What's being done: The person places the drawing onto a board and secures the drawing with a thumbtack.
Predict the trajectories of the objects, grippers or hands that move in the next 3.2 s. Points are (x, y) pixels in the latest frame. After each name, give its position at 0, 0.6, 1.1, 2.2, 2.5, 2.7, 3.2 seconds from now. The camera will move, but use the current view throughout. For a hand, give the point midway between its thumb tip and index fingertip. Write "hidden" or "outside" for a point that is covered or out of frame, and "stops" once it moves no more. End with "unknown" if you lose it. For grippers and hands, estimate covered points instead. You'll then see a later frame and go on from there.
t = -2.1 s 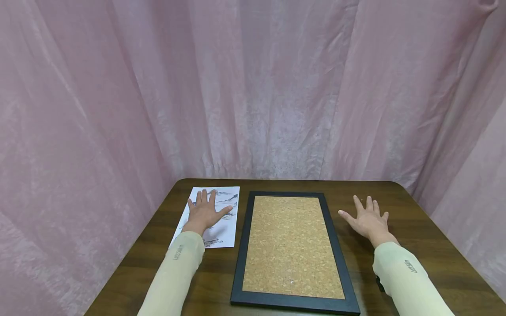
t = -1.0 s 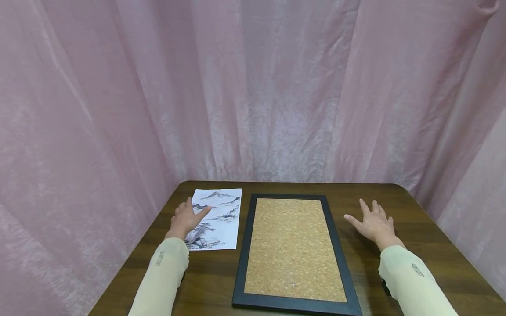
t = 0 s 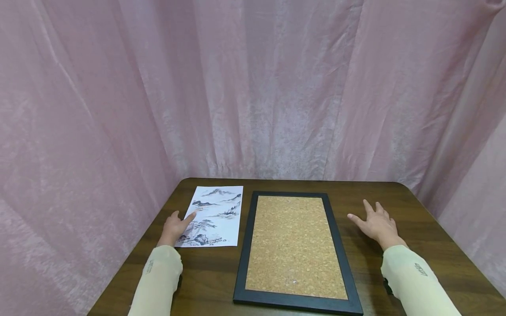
left hand: (184, 212) (182, 219) (181, 221) (184, 226) stops

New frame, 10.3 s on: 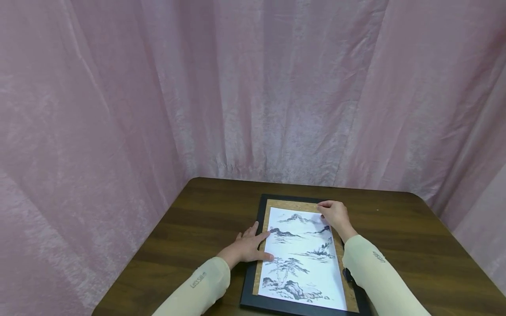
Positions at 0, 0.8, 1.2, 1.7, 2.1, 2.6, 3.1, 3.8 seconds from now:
small thumbtack: (318, 206) (299, 211) (298, 213) stops
right hand: (315, 206) (297, 210) (295, 213) (295, 214) unknown

